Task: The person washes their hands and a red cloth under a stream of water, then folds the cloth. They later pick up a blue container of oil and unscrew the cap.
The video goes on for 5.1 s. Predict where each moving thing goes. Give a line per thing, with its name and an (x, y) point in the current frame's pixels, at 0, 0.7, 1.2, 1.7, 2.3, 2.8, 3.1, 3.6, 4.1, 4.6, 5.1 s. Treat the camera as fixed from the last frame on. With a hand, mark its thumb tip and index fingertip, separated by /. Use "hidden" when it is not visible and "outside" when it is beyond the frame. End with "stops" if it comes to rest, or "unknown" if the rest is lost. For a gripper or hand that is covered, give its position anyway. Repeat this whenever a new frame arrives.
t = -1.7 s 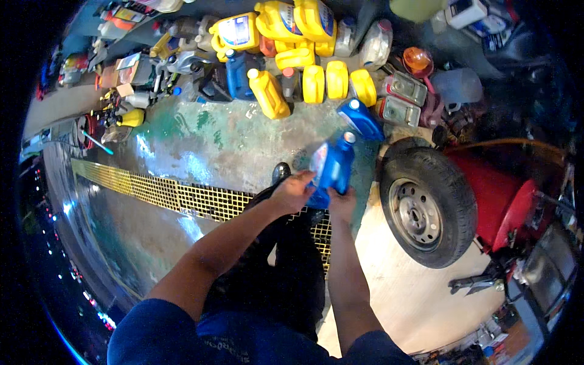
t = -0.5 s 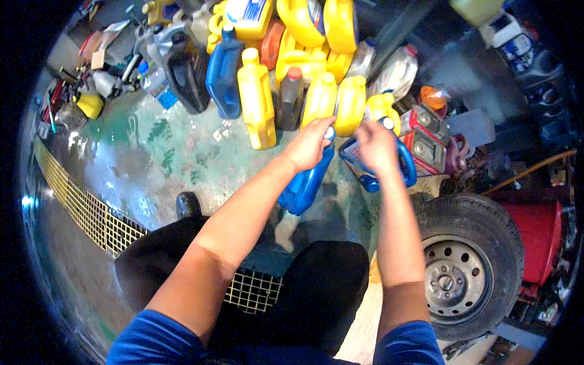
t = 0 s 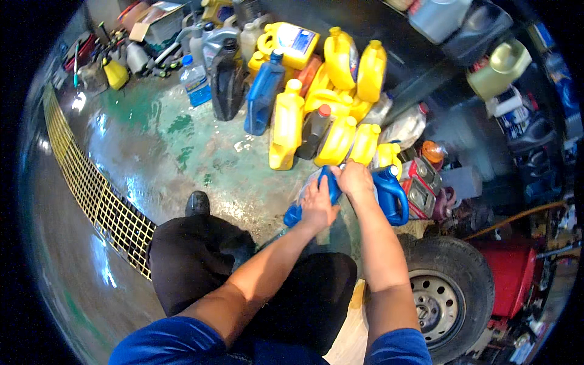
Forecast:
blue oil jug: (390, 197) (390, 197) (390, 197) (390, 197) (390, 197) (376, 211) (377, 240) (379, 239) (375, 231) (377, 231) (380, 224)
blue and white jug cap: hidden hidden (340, 149) (327, 108) (321, 108) stops
blue and white jug cap: (393, 171) (393, 171) (393, 171) (393, 171) (384, 175) (377, 178) (386, 196) (376, 195) hidden hidden hidden
left hand: (337, 208)/(321, 177) (335, 203)/(318, 174) (332, 203)/(318, 176) (335, 205)/(321, 177) (337, 206)/(320, 176) (359, 195)/(364, 177) (376, 216)/(386, 195) (381, 205)/(372, 182) (373, 201)/(383, 181) (366, 199)/(372, 191) (388, 226)/(385, 234)
right hand: (333, 168)/(349, 167) (338, 175)/(342, 165) (349, 154)/(344, 143) (322, 108)/(335, 100) (388, 162)/(404, 159) (388, 221)/(393, 219) (401, 248)/(408, 238) (411, 244)/(410, 216) (411, 232)/(408, 204) (405, 231)/(403, 206) (404, 233)/(407, 207)

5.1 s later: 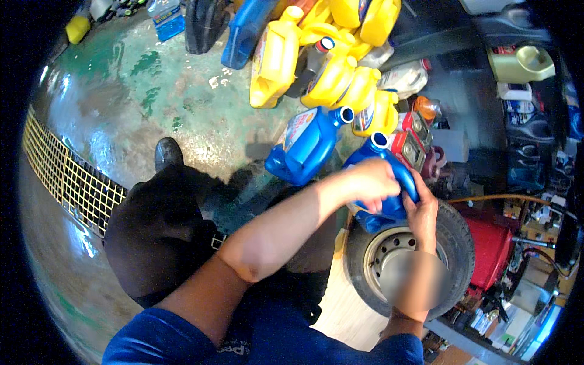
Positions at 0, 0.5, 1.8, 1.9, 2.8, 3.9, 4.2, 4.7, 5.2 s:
blue oil jug: (383, 182) (374, 179) (400, 172) (400, 171) (399, 168) (402, 167) stops
left hand: (397, 189)/(391, 196) (414, 211)/(420, 211) (398, 162)/(398, 151) (396, 162)/(396, 152) (394, 157)/(391, 153) (394, 154)/(390, 151) unknown
right hand: (408, 196)/(415, 170) (415, 231)/(430, 208) (418, 201)/(423, 196) (420, 200)/(424, 196) (422, 194)/(426, 190) (427, 193)/(433, 187) (428, 192)/(434, 187) (431, 192)/(436, 185) (433, 191)/(439, 184)

